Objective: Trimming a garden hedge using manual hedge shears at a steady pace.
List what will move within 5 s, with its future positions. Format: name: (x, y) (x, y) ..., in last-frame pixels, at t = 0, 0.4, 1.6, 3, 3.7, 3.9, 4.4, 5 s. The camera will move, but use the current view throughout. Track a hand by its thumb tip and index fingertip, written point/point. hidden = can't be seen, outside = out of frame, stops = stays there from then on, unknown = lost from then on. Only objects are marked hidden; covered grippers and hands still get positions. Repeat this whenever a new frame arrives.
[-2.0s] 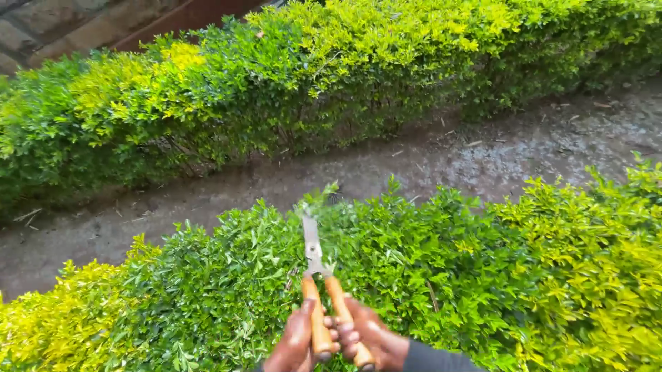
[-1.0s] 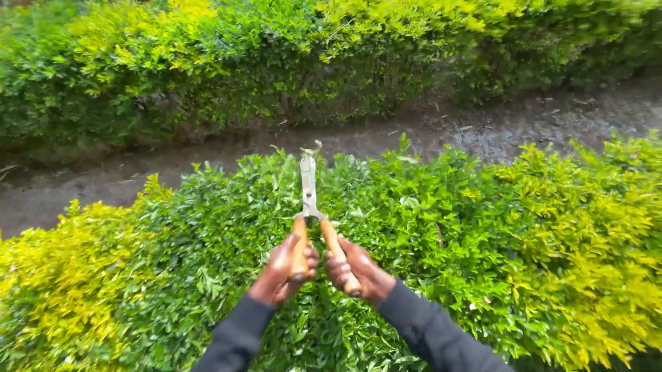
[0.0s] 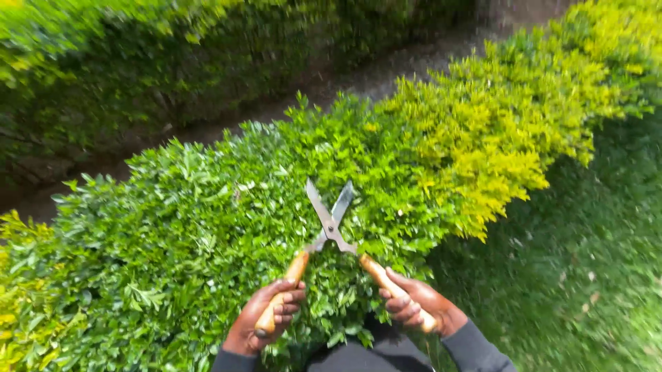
hedge shears with wooden handles: (331, 229) (334, 223) (372, 203) (422, 291) (440, 305) (415, 295) (410, 294) (394, 263)
left hand: (292, 281)/(300, 285) (304, 277)/(313, 279) (324, 248)/(341, 254) outside outside (449, 365)/(453, 366) outside (407, 333)/(416, 332)
right hand: (387, 271)/(388, 294) (383, 269)/(383, 294) (423, 236)/(427, 254) (493, 323)/(503, 347) (506, 331)/(517, 356) (468, 335)/(475, 362) (470, 321)/(478, 346) (446, 306)/(452, 330)

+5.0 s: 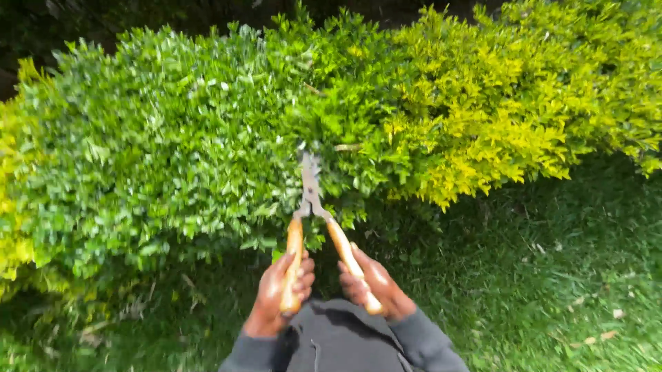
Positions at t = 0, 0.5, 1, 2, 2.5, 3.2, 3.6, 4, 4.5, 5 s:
hedge shears with wooden handles: (310, 192) (319, 178) (322, 163) (352, 223) (365, 213) (342, 232) (341, 211) (350, 178) (343, 181) (345, 157)
left hand: (292, 256)/(305, 259) (298, 241)/(309, 246) (296, 236)/(310, 238) (285, 266)/(303, 274) (310, 258)/(322, 266) (286, 291)/(298, 297) (310, 284)/(322, 284) (344, 243)/(353, 247) (322, 237)/(332, 242) (313, 209)/(324, 215)
right hand: (353, 251)/(347, 272) (355, 238)/(346, 260) (359, 232)/(350, 255) (411, 280)/(409, 303) (413, 271)/(406, 295) (402, 277)/(403, 302) (393, 269)/(386, 292) (380, 240)/(369, 259) (380, 233)/(376, 253) (388, 211)/(382, 232)

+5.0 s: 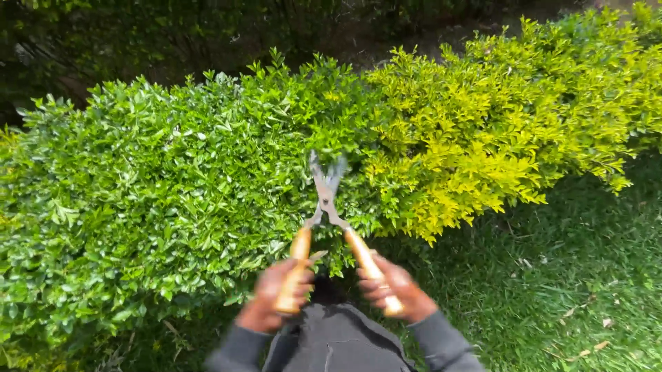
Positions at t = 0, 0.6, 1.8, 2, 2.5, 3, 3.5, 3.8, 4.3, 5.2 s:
hedge shears with wooden handles: (326, 202) (310, 185) (362, 181) (365, 187) (364, 179) (370, 171) (368, 162) (391, 180) (392, 178) (341, 171)
left hand: (296, 259)/(307, 264) (294, 247)/(304, 252) (344, 247)/(355, 251) (342, 254)/(355, 255) (353, 251)/(369, 249) (367, 233)/(380, 234) (371, 219)/(380, 224) (348, 230)/(362, 236) (355, 233)/(371, 239) (352, 221)/(365, 229)
right hand: (372, 254)/(368, 276) (353, 243)/(347, 265) (410, 239)/(408, 260) (418, 237)/(418, 261) (417, 231)/(413, 254) (413, 222)/(408, 243) (404, 215)/(392, 233) (446, 224)/(447, 245) (444, 224)/(444, 245) (385, 211)/(386, 230)

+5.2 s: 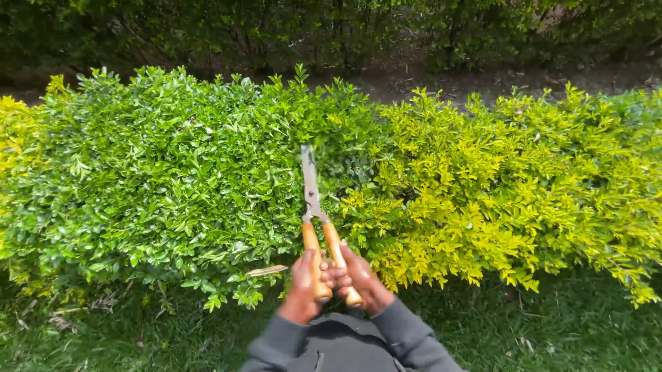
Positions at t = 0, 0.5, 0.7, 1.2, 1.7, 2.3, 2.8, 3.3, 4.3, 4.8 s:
hedge shears with wooden handles: (311, 195) (311, 195) (295, 169) (326, 176) (303, 172) (274, 163) (256, 162) (280, 167) (314, 151) (316, 143)
left hand: (305, 246)/(317, 257) (272, 246)/(284, 253) (289, 228)/(302, 234) (303, 222)/(313, 231) (263, 216)/(273, 225) (240, 207)/(252, 216) (196, 205)/(212, 215) (225, 208)/(239, 218) (278, 195)/(290, 204) (276, 182)/(290, 191)
right hand: (346, 245)/(340, 264) (361, 238)/(362, 258) (331, 222)/(326, 242) (356, 226)/(347, 245) (341, 227)/(334, 246) (314, 212)/(304, 230) (306, 213)/(299, 232) (329, 220)/(320, 240) (364, 201)/(361, 217) (369, 184)/(370, 199)

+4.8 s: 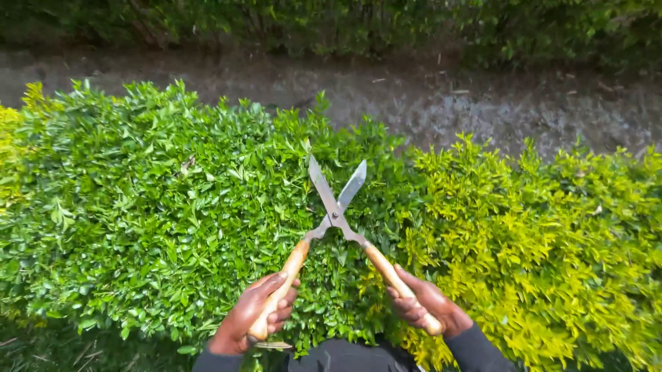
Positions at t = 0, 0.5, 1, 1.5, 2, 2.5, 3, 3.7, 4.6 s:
hedge shears with wooden handles: (335, 216) (317, 213) (303, 200) (297, 184) (294, 166) (307, 153) (284, 145) (328, 132) (368, 208)
left hand: (286, 275)/(301, 281) (258, 286)/(277, 289) (255, 280)/(278, 279) (246, 251)/(268, 254) (245, 215)/(263, 221) (269, 198)/(283, 205) (256, 180)/(270, 192) (283, 156)/(295, 158) (299, 245)/(310, 254)
right hand: (393, 267)/(393, 291) (385, 262)/(388, 288) (369, 250)/(369, 276) (353, 234)/(354, 258) (342, 213)/(342, 236) (344, 203)/(339, 225) (306, 192)/(295, 209) (346, 183)/(341, 200) (421, 264)/(416, 288)

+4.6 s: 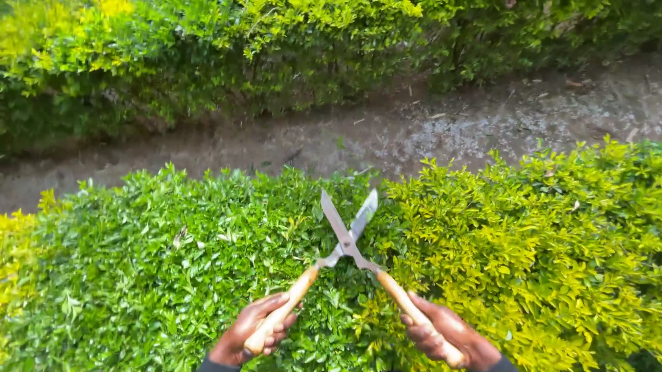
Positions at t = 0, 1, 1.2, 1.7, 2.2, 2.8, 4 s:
hedge shears with wooden handles: (346, 244) (363, 260) (381, 281) (386, 293) (375, 289) (372, 291) (354, 340)
left hand: (285, 292)/(298, 299) (363, 344)/(375, 343) (333, 366)/(344, 358) outside/(359, 367) (348, 357)/(357, 358) (341, 335)/(354, 339) outside
right hand: (410, 290)/(409, 316) (409, 325)/(402, 350) (449, 342)/outside (449, 354)/outside (420, 345)/(416, 371) (418, 337)/(413, 364) outside

